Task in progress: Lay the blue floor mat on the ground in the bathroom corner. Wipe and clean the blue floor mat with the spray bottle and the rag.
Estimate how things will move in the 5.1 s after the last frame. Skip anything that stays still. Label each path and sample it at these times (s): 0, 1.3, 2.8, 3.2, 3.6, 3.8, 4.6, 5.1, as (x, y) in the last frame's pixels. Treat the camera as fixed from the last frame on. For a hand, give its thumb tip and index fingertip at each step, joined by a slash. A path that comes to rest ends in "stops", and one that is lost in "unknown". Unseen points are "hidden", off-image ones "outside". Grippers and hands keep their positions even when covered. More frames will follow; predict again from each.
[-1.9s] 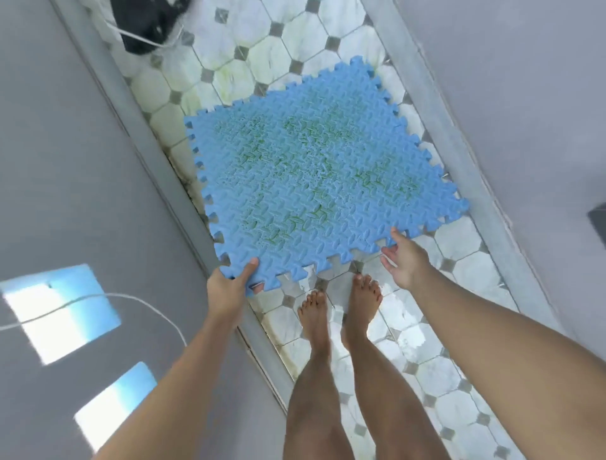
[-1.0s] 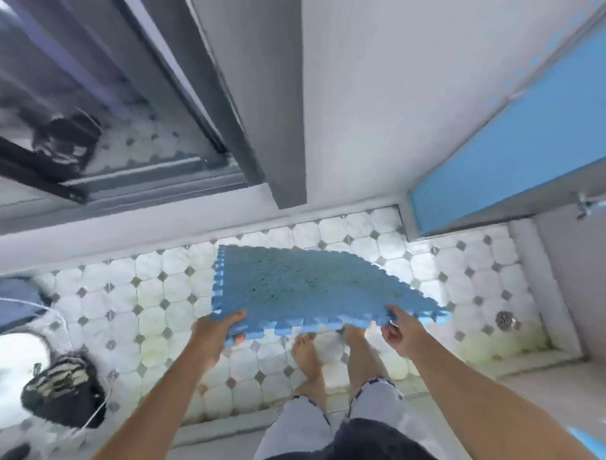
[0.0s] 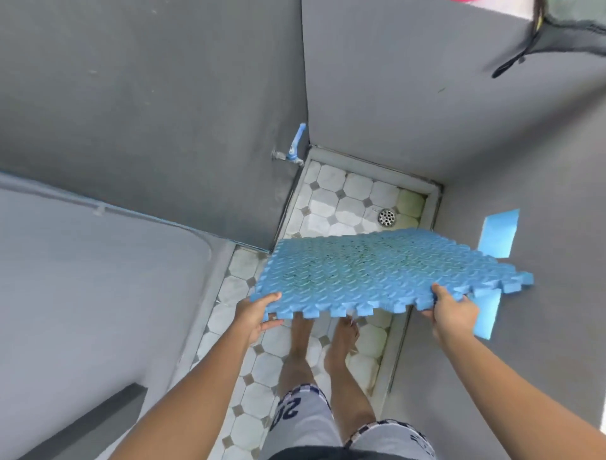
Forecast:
blue foam floor mat: (369, 270) (363, 214) (351, 234) stops
pink spray bottle: outside outside outside outside outside outside (278, 280) (273, 287)
dark gray rag: (571, 26) (571, 26) (571, 26) (571, 26) (566, 17) (536, 48) (355, 243) (344, 232)
left hand: (283, 297)/(277, 295) (314, 208)/(294, 199) outside outside outside outside (301, 247)/(296, 250) (292, 265)/(284, 268)
right hand: (432, 288)/(436, 294) (397, 243)/(400, 248) (562, 60)/(567, 48) (556, 55)/outside (582, 31)/(566, 7) (569, 40)/(561, 22) (361, 235)/(357, 229) (344, 229)/(343, 226)

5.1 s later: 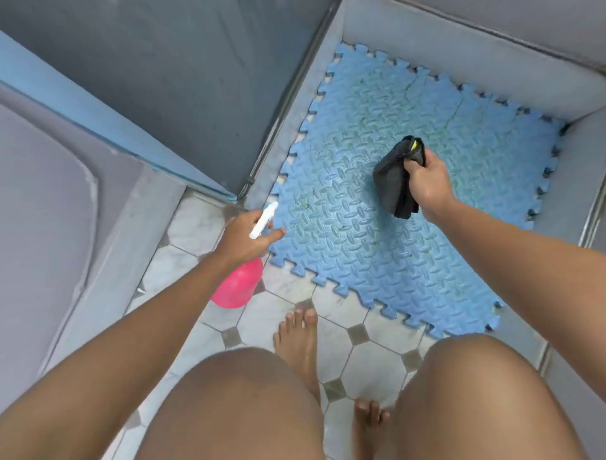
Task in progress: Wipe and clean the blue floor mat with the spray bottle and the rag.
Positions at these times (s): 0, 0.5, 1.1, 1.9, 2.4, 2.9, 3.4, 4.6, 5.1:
pink spray bottle: (240, 275) (225, 281) (217, 287) (216, 282) (227, 275) (287, 256) (320, 240) (321, 239) (329, 245)
dark gray rag: (399, 176) (383, 143) (361, 148) (300, 200) (307, 257) (501, 178) (506, 196) (508, 204) (489, 216)
left hand: (283, 231)/(264, 235) (273, 227)/(252, 238) (272, 245)/(249, 253) (256, 231)/(257, 225) (257, 213)/(265, 220) (365, 215)/(349, 233) (404, 200)/(377, 214) (397, 216)/(386, 215) (412, 246)/(391, 246)
right hand: (406, 162)/(402, 157) (384, 129)/(380, 123) (359, 138)/(357, 137) (308, 210)/(296, 201) (320, 267)/(305, 263) (520, 182)/(510, 165) (521, 188)/(524, 183) (510, 216)/(506, 201) (493, 226)/(492, 214)

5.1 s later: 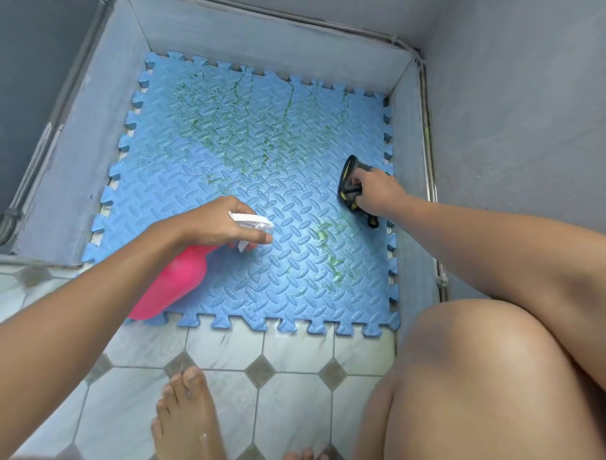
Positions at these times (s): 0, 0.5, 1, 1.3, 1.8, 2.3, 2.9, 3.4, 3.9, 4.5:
pink spray bottle: (175, 270) (168, 275) (167, 271) (168, 271) (170, 270) (106, 308) (89, 313) (60, 329) (71, 340) (137, 266)
dark gray rag: (356, 190) (348, 185) (312, 290) (362, 217) (328, 253) (344, 179) (256, 217) (256, 197) (197, 268) (264, 194)
left hand: (275, 237)/(253, 245) (260, 233)/(242, 237) (262, 224)/(246, 230) (261, 220)/(248, 229) (264, 221)/(251, 226) (207, 264)/(189, 270) (195, 262)/(177, 271) (158, 251)/(144, 273) (128, 236)/(130, 251) (197, 165)/(188, 186)
right hand: (360, 197)/(356, 186) (347, 182)/(350, 175) (335, 310)/(324, 301) (372, 224)/(369, 221) (333, 257)/(325, 254) (346, 178)/(343, 171) (257, 236)/(245, 225) (264, 206)/(250, 194) (215, 278)/(197, 276) (272, 205)/(259, 192)

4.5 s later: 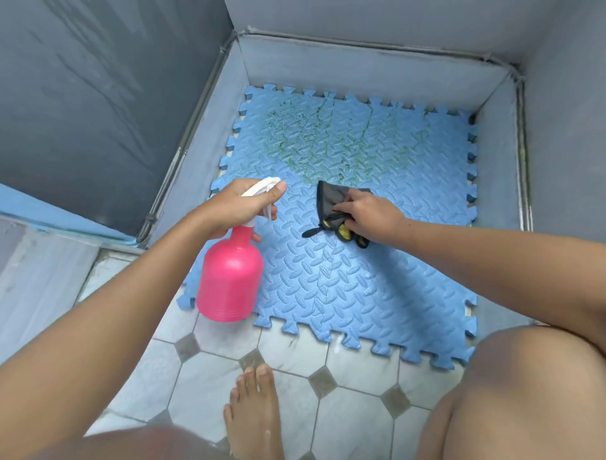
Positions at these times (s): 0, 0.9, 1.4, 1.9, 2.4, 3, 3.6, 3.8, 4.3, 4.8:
pink spray bottle: (233, 267) (255, 231) (245, 237) (250, 236) (249, 230) (254, 220) (255, 226) (247, 237) (215, 254) (213, 260)
dark gray rag: (339, 211) (429, 187) (432, 176) (353, 171) (443, 150) (422, 122) (437, 121) (341, 168) (385, 149) (385, 148)
left hand: (288, 184)/(277, 201) (321, 164)/(296, 186) (304, 163)/(284, 186) (308, 167)/(287, 182) (296, 155)/(280, 175) (299, 147)/(290, 163) (300, 157)/(288, 165) (292, 173)/(281, 181) (263, 184)/(252, 202) (227, 175)/(218, 200)
right hand: (346, 221)/(334, 208) (435, 193)/(431, 180) (414, 187)/(429, 171) (342, 190)/(334, 175) (432, 163)/(437, 150) (411, 121)/(414, 112) (430, 127)/(428, 115) (336, 184)/(326, 175) (381, 161)/(378, 149) (382, 164)/(378, 149)

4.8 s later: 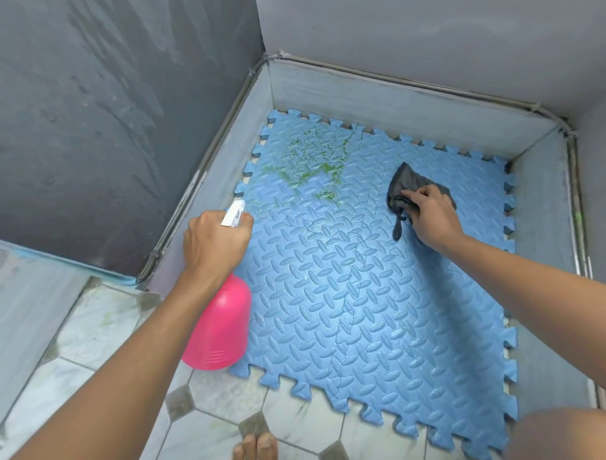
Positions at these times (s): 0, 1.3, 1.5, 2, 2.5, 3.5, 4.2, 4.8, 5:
pink spray bottle: (220, 311) (191, 331) (192, 331) (214, 309) (235, 251) (230, 248) (227, 252) (220, 251) (208, 274)
dark gray rag: (415, 192) (357, 182) (365, 194) (374, 198) (418, 186) (330, 154) (340, 130) (311, 122) (374, 136)
left hand: (245, 212)/(233, 241) (213, 228)/(203, 253) (219, 230)/(208, 252) (259, 217)/(237, 237) (287, 161)/(256, 185) (262, 164)/(238, 178) (261, 166)/(240, 180) (231, 171)/(226, 177) (243, 193)/(221, 201)
right hand: (410, 208)/(406, 191) (354, 195)/(346, 182) (355, 206)/(349, 195) (371, 211)/(363, 199) (417, 200)/(413, 185) (338, 177)/(327, 163) (327, 144)/(327, 137) (312, 145)/(308, 122) (368, 156)/(371, 137)

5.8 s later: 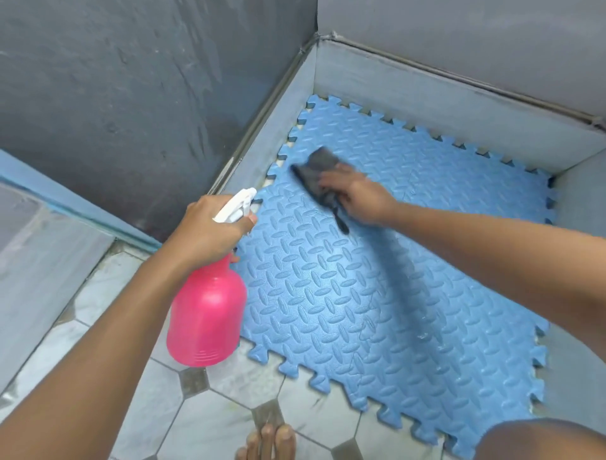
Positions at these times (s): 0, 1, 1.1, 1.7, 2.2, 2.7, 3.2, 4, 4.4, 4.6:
pink spray bottle: (208, 302) (166, 382) (155, 392) (134, 402) (175, 359) (249, 283) (320, 270) (313, 274) (297, 273) (296, 272)
dark gray rag: (320, 177) (355, 156) (354, 156) (289, 207) (332, 239) (320, 312) (528, 220) (367, 193) (521, 197) (519, 192)
left hand: (252, 218)/(248, 226) (248, 295)/(212, 303) (246, 312)/(210, 315) (228, 317)/(207, 321) (238, 264)/(226, 292) (325, 202)/(310, 220) (397, 206)/(379, 224) (388, 207)/(373, 210) (364, 194)/(339, 206) (368, 194)/(340, 206)
right hand: (339, 192)/(321, 185) (357, 179)/(349, 164) (356, 179)/(348, 164) (295, 238)/(280, 220) (348, 257)/(336, 245) (349, 329)/(329, 323) (518, 246)/(516, 228) (366, 221)/(349, 209) (518, 229)/(513, 203) (515, 219)/(511, 200)

